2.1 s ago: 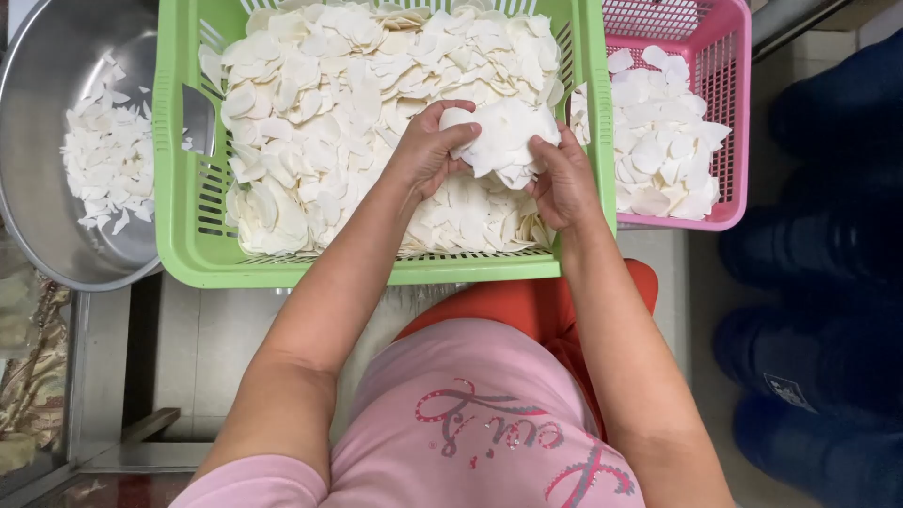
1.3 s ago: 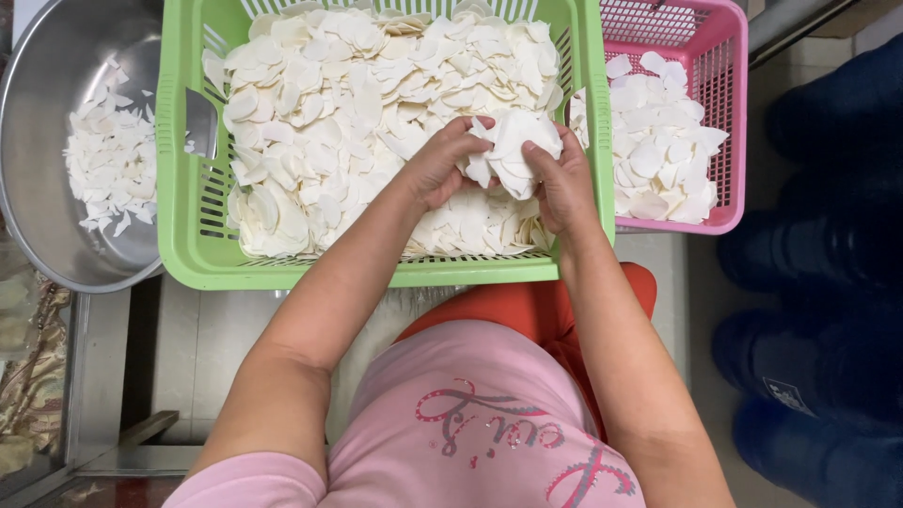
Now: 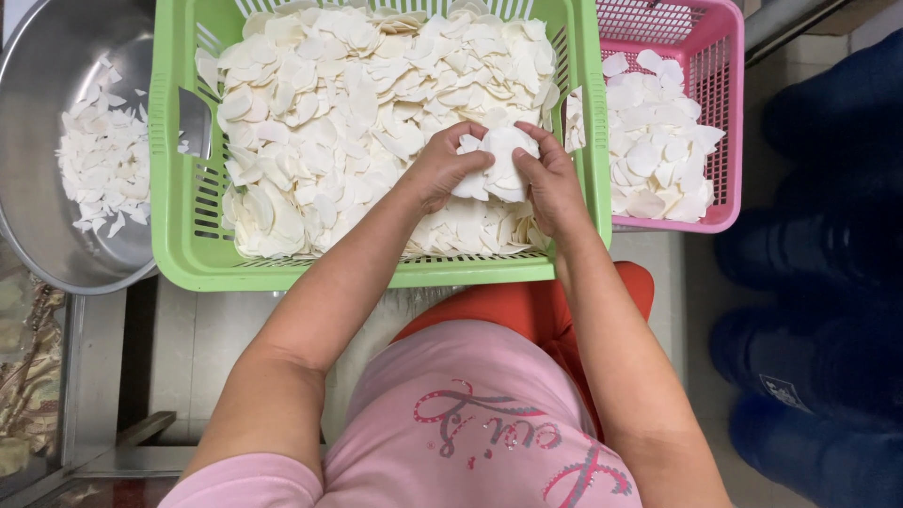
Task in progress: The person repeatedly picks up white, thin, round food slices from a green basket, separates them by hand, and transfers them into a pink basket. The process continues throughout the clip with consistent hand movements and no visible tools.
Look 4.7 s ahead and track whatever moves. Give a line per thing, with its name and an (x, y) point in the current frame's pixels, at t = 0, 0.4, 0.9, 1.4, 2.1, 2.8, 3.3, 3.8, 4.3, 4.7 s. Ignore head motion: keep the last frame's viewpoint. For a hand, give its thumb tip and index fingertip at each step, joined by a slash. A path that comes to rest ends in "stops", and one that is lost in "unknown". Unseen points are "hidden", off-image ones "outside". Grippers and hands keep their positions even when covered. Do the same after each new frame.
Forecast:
bunch of white slices: (497, 162) (496, 165) (492, 163) (495, 147) (484, 145) (489, 161) (485, 153) (484, 152) (486, 154) (494, 160)
small white slice piece: hidden hidden hidden hidden hidden hidden hidden (527, 141) (545, 136) (536, 144)
left hand: (490, 160)/(489, 141) (496, 160)/(488, 141) (499, 154)/(486, 134) (473, 131)/(475, 108) (470, 130)/(470, 115) (485, 110)/(503, 127) (486, 138)/(487, 125) (484, 145)/(488, 119) (490, 160)/(491, 126) (500, 166)/(502, 126)
right hand: (517, 154)/(520, 127) (516, 154)/(521, 126) (513, 161)/(522, 128) (522, 149)/(541, 117) (535, 141)/(538, 117) (531, 149)/(525, 121) (521, 156)/(531, 125) (543, 145)/(543, 121) (564, 140)/(582, 114) (515, 157)/(542, 122)

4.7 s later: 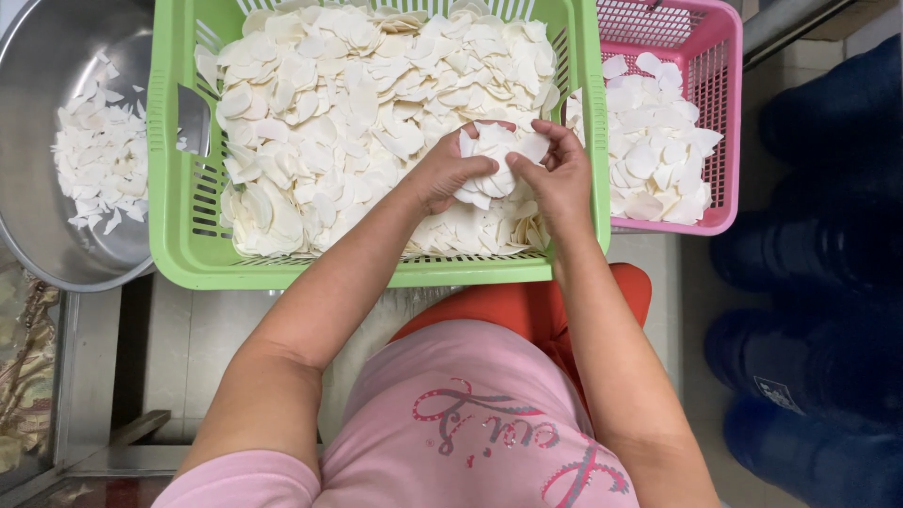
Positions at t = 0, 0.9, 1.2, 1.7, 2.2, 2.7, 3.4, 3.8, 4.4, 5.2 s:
bunch of white slices: (492, 161) (682, 104) (681, 140) (659, 159) stops
small white slice piece: (535, 145) (535, 152) (536, 155) (499, 150) (461, 145) outside hidden hidden hidden hidden
stack of round white slices: (267, 219) (267, 219) (267, 219) (267, 219) (267, 219) (267, 219) (267, 219) (267, 219) (265, 208) (261, 190)
left hand: (499, 167)/(501, 127) (691, 121)/(689, 101) (684, 141)/(671, 129) (605, 82)/(632, 60) (448, 113)/(484, 113) outside (392, 196)/(387, 149) (278, 219)/(242, 208) (294, 239)/(256, 189) (254, 208)/(256, 167)
right hand: (514, 158)/(541, 124) (564, 157)/(578, 131) (599, 157)/(612, 136) (541, 150)/(547, 135) (542, 139)/(544, 100) (537, 144)/(539, 121) (534, 150)/(539, 123) (529, 149)/(532, 123) stops

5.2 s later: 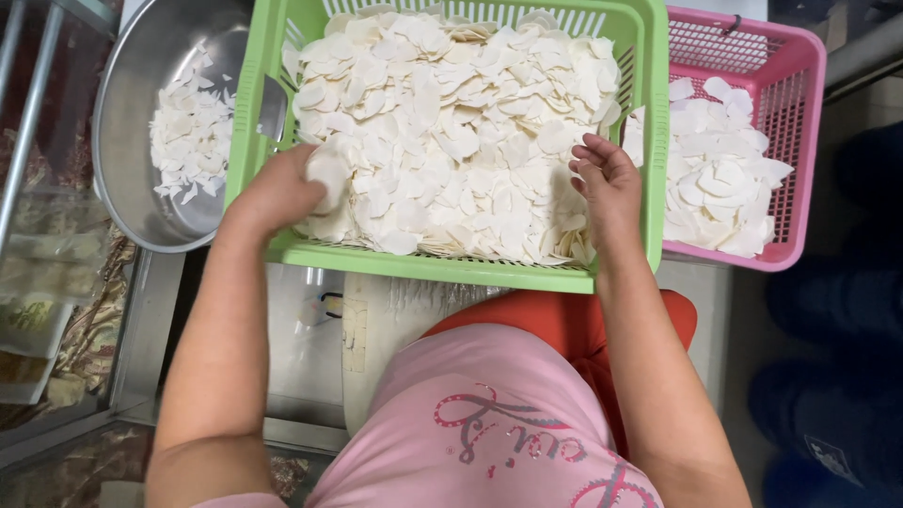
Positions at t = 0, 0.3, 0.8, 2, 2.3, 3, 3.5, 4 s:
stack of round white slices: (327, 178) (478, 144) (533, 142) (577, 162) (571, 156) (565, 157) (756, 153) hidden
left hand: (319, 193)/(325, 157) (469, 159)/(483, 108) (511, 151)/(528, 110) (574, 127)/(573, 134) (558, 108)/(559, 111) (542, 107)/(544, 111) (163, 84)/(164, 72) (448, 156)/(462, 143)
right hand: (581, 165)/(587, 139) (534, 161)/(538, 137) (563, 155)/(562, 133) (602, 131)/(568, 130) (591, 136)/(576, 134) (565, 154)/(582, 135) (748, 151)/(778, 135) (715, 115)/(753, 78)

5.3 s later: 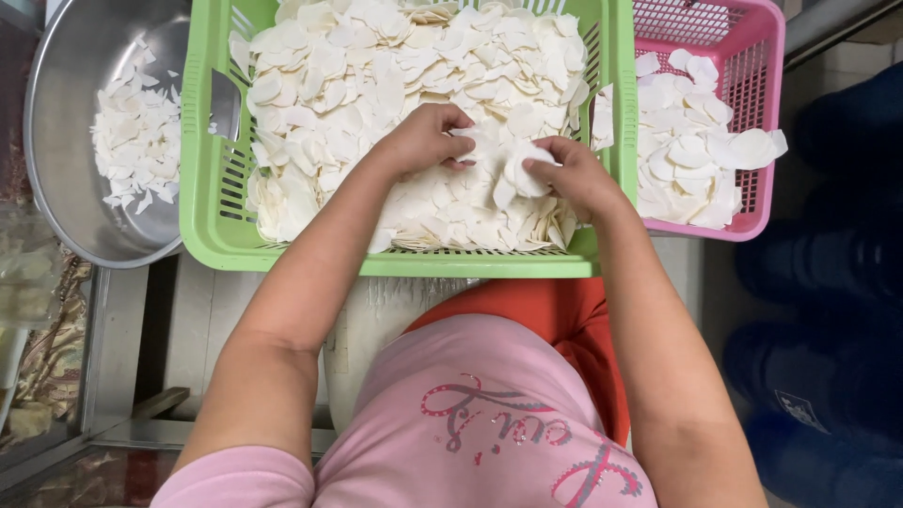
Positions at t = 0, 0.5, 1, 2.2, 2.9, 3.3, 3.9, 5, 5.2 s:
bunch of white slices: (505, 162) (519, 131) (519, 137) (523, 142) (537, 149) (534, 142) (543, 150) hidden hidden
small white slice fragments: hidden hidden hidden hidden hidden hidden hidden (481, 168) (472, 135)
left hand: (471, 145)/(473, 132) (496, 117)/(490, 101) (508, 140)/(498, 104) (479, 133)/(480, 122) (484, 129)/(483, 111) (521, 142)/(525, 117) (550, 117)/(548, 113) (482, 185)/(486, 176) (475, 147)/(478, 132)
right hand: (528, 163)/(527, 152) (547, 140)/(550, 119) (548, 140)/(549, 123) (548, 149)/(549, 133) (552, 139)/(551, 124) (555, 136)/(553, 124) (545, 142)/(551, 120) (522, 200)/(523, 189) (505, 219)/(525, 188)

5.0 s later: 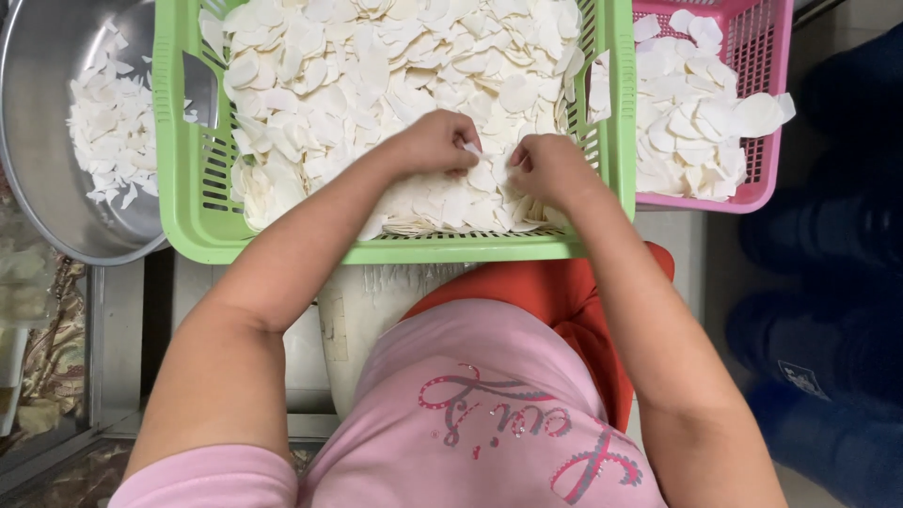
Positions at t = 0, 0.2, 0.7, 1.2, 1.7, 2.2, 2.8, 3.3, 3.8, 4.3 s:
small white slice fragments: (471, 148) (459, 113) (460, 116) (471, 119) (485, 123) (451, 110) (100, 37) hidden hidden hidden
left hand: (472, 165)/(476, 156) (462, 126)/(466, 109) (471, 117)/(472, 115) (470, 135)/(468, 122) (479, 125)/(485, 121) (456, 94)/(460, 92) (86, 45)/(80, 22) (395, 71)/(414, 52) (472, 128)/(485, 123) (477, 121)/(486, 128)
right hand: (515, 180)/(516, 168) (498, 200)/(517, 167) (509, 163)/(500, 139) (515, 152)/(511, 140) (507, 130)/(505, 115) (485, 190)/(474, 160) (501, 171)/(498, 150) (513, 170)/(510, 134) (521, 166)/(518, 122) (508, 165)/(509, 146)

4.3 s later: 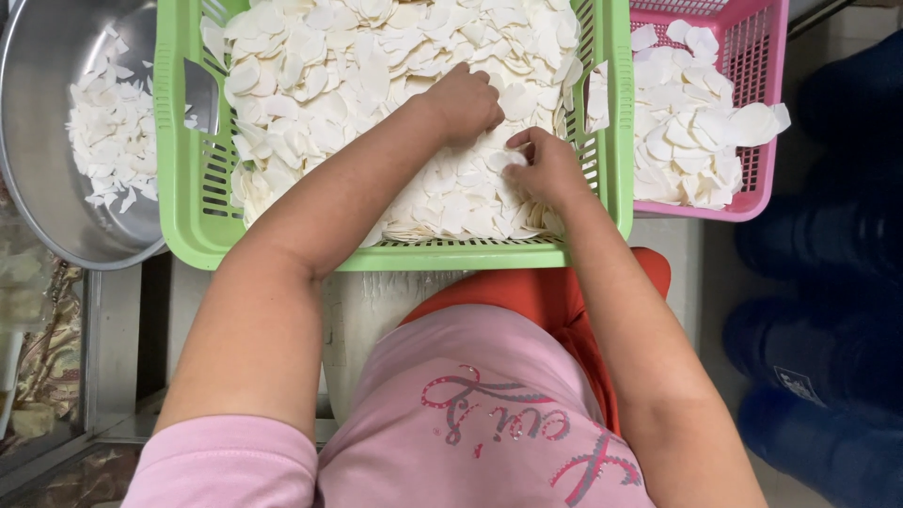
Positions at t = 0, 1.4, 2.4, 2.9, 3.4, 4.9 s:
few white slices: (511, 159) (663, 80) hidden hidden hidden hidden
left hand: (477, 126)/(486, 133) (454, 145)/(470, 147) (515, 156)/(503, 160) (498, 152)/(493, 146) (93, 73)/(94, 54) (441, 133)/(449, 126)
right hand: (509, 170)/(509, 151) (667, 88)/(684, 52) (687, 94)/(692, 59) (542, 148)/(531, 136) (518, 169)/(509, 151) (507, 147)/(498, 138)

